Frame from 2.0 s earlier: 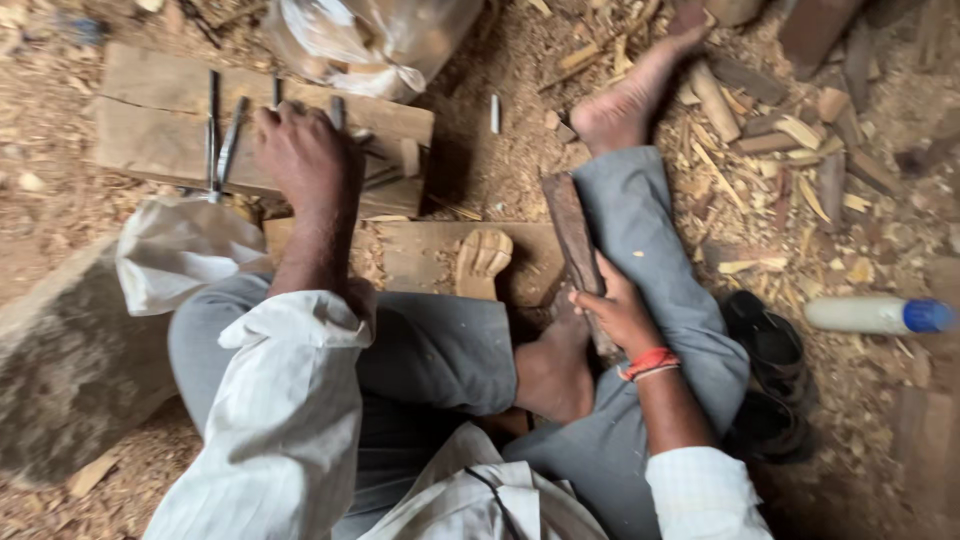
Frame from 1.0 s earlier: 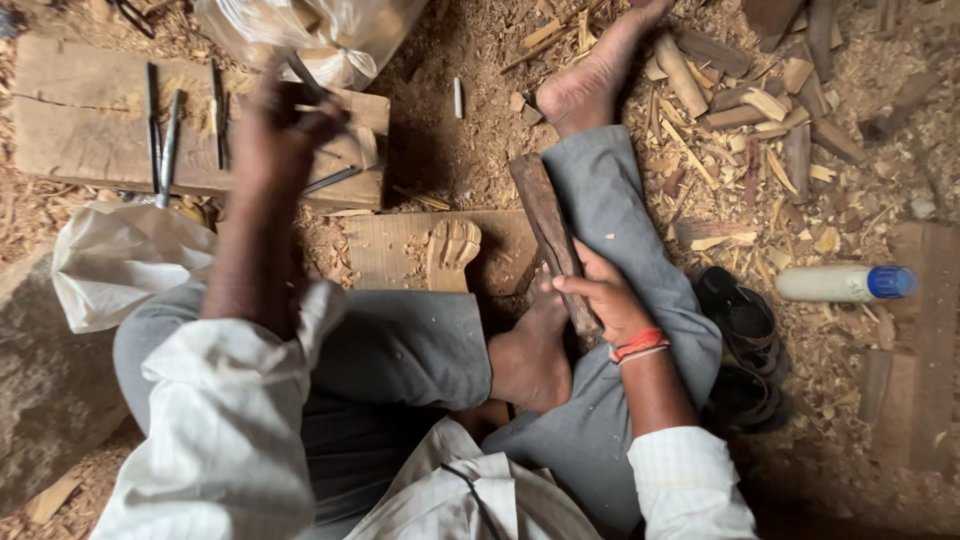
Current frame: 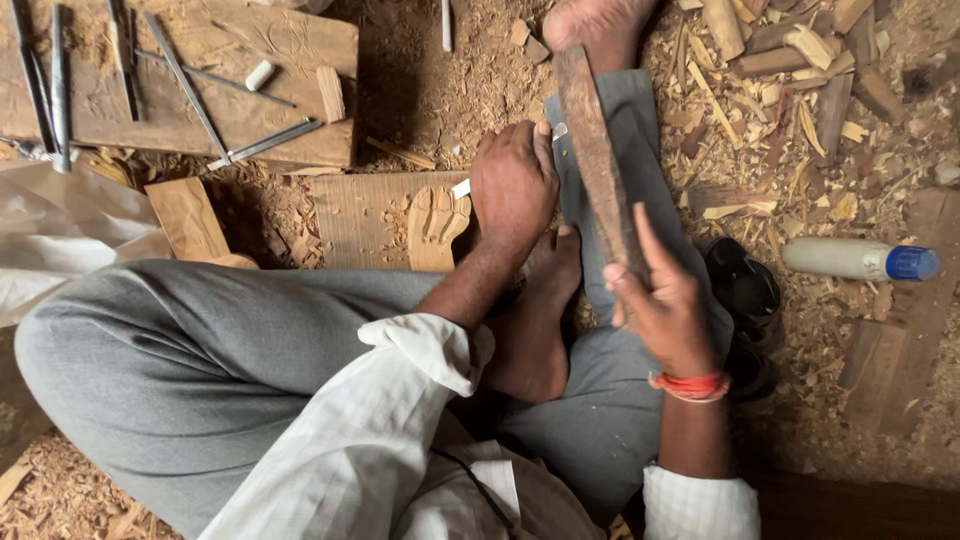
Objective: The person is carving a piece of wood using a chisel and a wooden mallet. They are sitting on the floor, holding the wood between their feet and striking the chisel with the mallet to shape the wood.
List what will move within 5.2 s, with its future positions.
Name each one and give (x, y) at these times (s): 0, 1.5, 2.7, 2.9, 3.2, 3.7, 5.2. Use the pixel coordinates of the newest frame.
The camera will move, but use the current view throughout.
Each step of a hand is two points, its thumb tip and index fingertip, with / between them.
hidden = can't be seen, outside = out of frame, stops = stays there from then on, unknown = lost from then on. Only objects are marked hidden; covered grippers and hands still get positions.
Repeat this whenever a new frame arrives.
dark wooden mallet: (600, 168) (720, 157) (573, 168) (565, 160) (561, 181) (563, 182) (574, 41)
wide flat steel chisel: (510, 159) (507, 179) (444, 223) (417, 180) (52, 44) outside outside
slim grey steel chisel: (186, 85) (186, 85) (186, 85) (186, 85) (186, 85) (186, 85) (442, 137)
left hand: (547, 121)/(538, 145) (549, 150)/(539, 168) (450, 215)/(462, 217) (407, 186)/(408, 173) (106, 28)/(99, 45) (49, 38)/outside (453, 143)/(441, 128)
right hand: (606, 272)/(636, 204) (642, 259)/(714, 213) (563, 257)/(601, 197) (558, 254)/(591, 194) (561, 257)/(588, 199) (561, 254)/(588, 200) (553, 98)/(567, 15)

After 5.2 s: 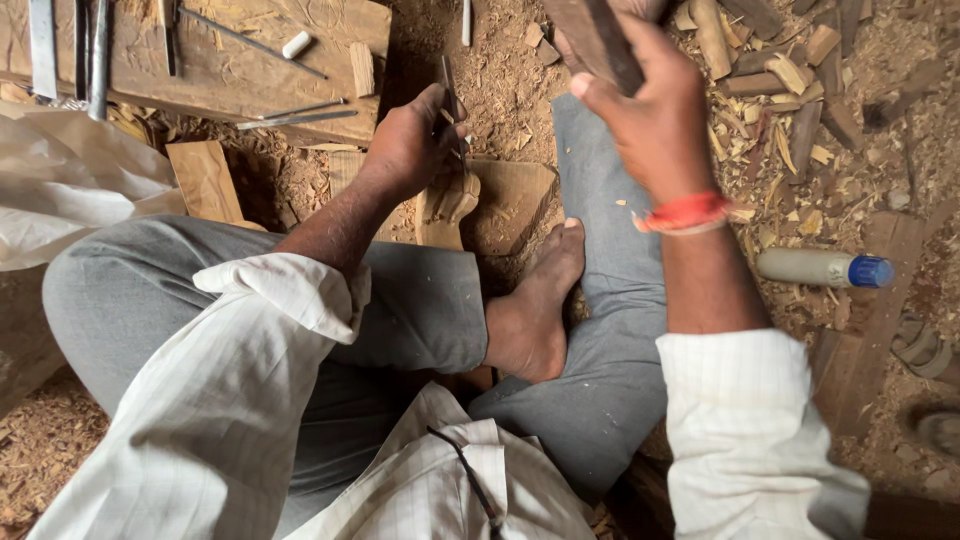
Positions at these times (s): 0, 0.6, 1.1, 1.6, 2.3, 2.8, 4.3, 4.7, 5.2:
dark wooden mallet: (594, 37) (525, 47) (558, 49) (618, 54) (610, 168) (567, 216) (576, 218) stops
slim grey steel chisel: (454, 120) (453, 110) (459, 119) (465, 123) (464, 141) (431, 129) (246, 84) stops
long thin dark chisel: (79, 48) (79, 48) (79, 48) (79, 48) (79, 48) (79, 48) (79, 48) (79, 48) outside
left hand: (462, 128)/(452, 113) (461, 126)/(455, 117) (464, 129)/(458, 127) (467, 142)/(463, 140) (466, 172)/(450, 158) (443, 145)/(434, 133) outside outside (52, 16)/(50, 29)
right hand: (572, 84)/(590, 15) (581, 117)/(577, 40) (586, 118)/(589, 44) (607, 105)/(629, 13) (594, 241)/(613, 193) (549, 245)/(552, 234) (563, 232)/(555, 231) (558, 232)/(547, 227) (563, 235)/(554, 233)

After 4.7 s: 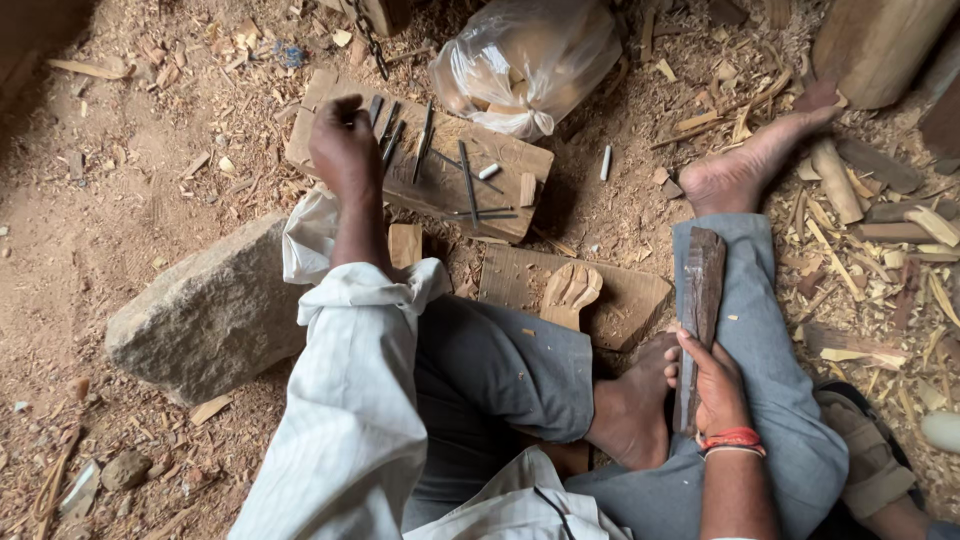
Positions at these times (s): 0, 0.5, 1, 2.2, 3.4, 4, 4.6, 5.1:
dark wooden mallet: (698, 322) (704, 325) (704, 317) (615, 193) (650, 168) (677, 180) (697, 330) (724, 322)
long thin dark chisel: (389, 126) (401, 125) (464, 164) (573, 224) (592, 224) (596, 232) (545, 260) (606, 346)
left hand: (359, 119)/(356, 110) (372, 140)/(368, 146) (458, 159)/(458, 156) (579, 237)/(574, 225) (595, 245)/(592, 227) (599, 249)/(594, 240) (562, 262)/(554, 261) (577, 377)/(607, 367)
right hand: (683, 336)/(673, 331) (688, 339)/(679, 337) (684, 333)/(683, 332) (647, 243)/(645, 176) (689, 214)/(690, 153) (686, 219)/(703, 146) (683, 360)/(701, 318) (710, 385)/(766, 339)

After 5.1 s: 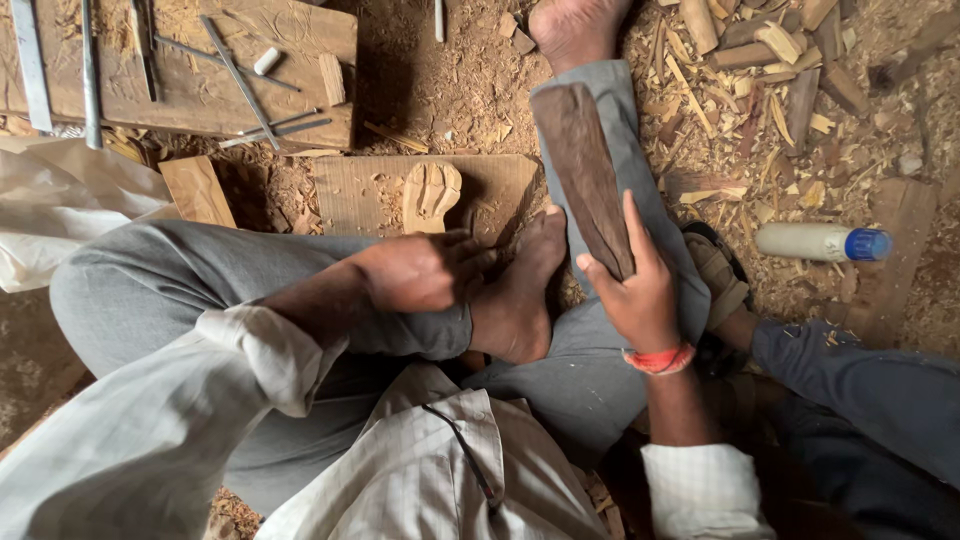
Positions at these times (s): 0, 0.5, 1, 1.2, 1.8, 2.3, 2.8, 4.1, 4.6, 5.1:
dark wooden mallet: (588, 187) (541, 302) (529, 304) (525, 314) (520, 321) (514, 326) (519, 316) (479, 304) (471, 302) (465, 340)
long thin dark chisel: (473, 252) (475, 231) (476, 240) (476, 236) (474, 238) (473, 240) (478, 247) (447, 213) (444, 218) (447, 231)
left hand: (455, 289)/(483, 267) (468, 257)/(506, 233) (472, 262)/(489, 244) (474, 258)/(490, 240) (468, 263)/(486, 248) (472, 265)/(488, 247) (478, 260)/(488, 241) (424, 272)/(434, 260) (419, 266)/(435, 253) (436, 253)/(456, 243)
right hand: (585, 258)/(630, 195) (588, 285)/(592, 261) (570, 282)/(577, 258) (564, 283)/(575, 259) (558, 278)/(567, 261) (542, 284)/(561, 261) (562, 283)/(564, 257) (541, 333)/(541, 278) (527, 336)/(528, 288) (534, 325)/(529, 284)

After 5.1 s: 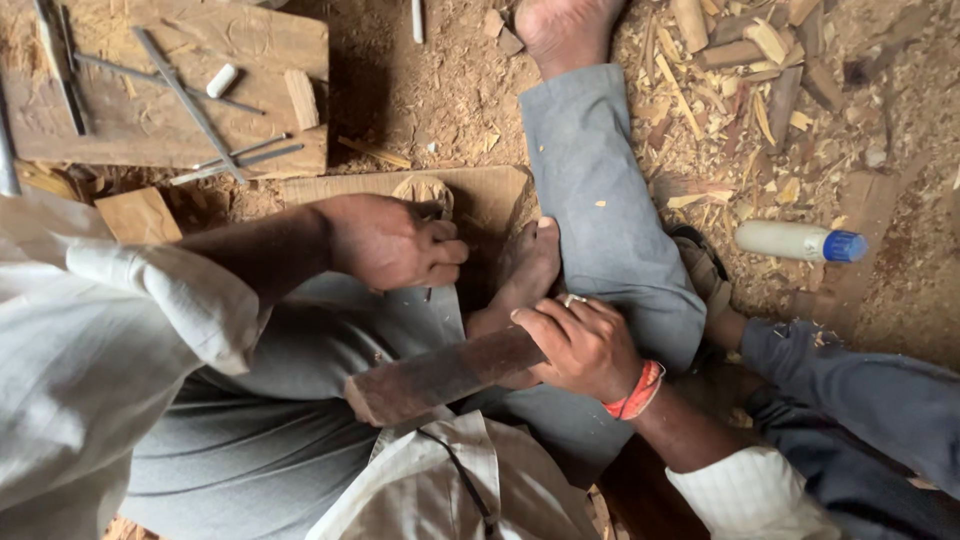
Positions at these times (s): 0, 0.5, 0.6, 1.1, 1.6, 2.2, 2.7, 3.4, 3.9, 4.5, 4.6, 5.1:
dark wooden mallet: (458, 370) (491, 323) (480, 300) (561, 226) (537, 237) (540, 236) (536, 236) (530, 238) (526, 238) stops
wide flat steel chisel: outside outside outside outside outside outside outside outside outside outside (30, 41) (439, 184)
long thin dark chisel: (430, 252) (450, 235) (446, 237) (256, 200) (253, 255) (375, 221) (403, 171) outside outside stops
left hand: (420, 277)/(440, 264) (436, 272)/(452, 255) (435, 274)/(452, 247) (249, 113)/(247, 77) (247, 174)/(218, 130) (373, 174)/(372, 158) (412, 134)/(397, 115) outside outside outside (78, 75)/(27, 33) (435, 183)/(422, 165)
right hand: (528, 346)/(521, 309) (531, 311)/(543, 285) (533, 309)/(542, 282) (530, 268)/(540, 251) (527, 263)/(523, 253) (531, 259)/(527, 253) (526, 261)/(521, 251) (519, 252)/(514, 248) (514, 250)/(511, 247) (514, 252)/(509, 247) (515, 251)/(510, 246) (522, 262)/(510, 243)

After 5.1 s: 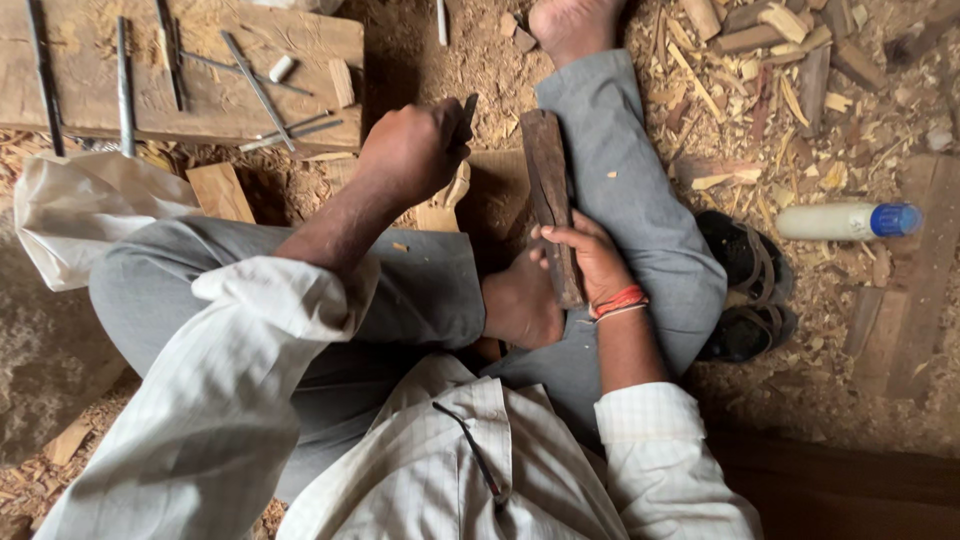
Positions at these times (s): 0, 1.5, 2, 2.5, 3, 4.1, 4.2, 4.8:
dark wooden mallet: (550, 204) (439, 254) (435, 248) (581, 164) (618, 164) (571, 174) (598, 181) (602, 209)
wide flat steel chisel: (462, 127) hidden hidden (460, 150) (505, 135) (504, 165) (509, 164) (514, 175)
left hand: (464, 144)/(454, 129) (440, 209)/(426, 197) (452, 213)/(440, 193) (455, 160)/(460, 124) (474, 148)/(477, 137) (474, 167)/(471, 156) stops
right hand: (549, 229)/(539, 215) (535, 235)/(470, 213) (549, 252)/(500, 230) (575, 237)/(605, 181) (598, 194)/(639, 138) (583, 222)/(614, 170) (585, 219)/(623, 173) (586, 231)/(622, 190)

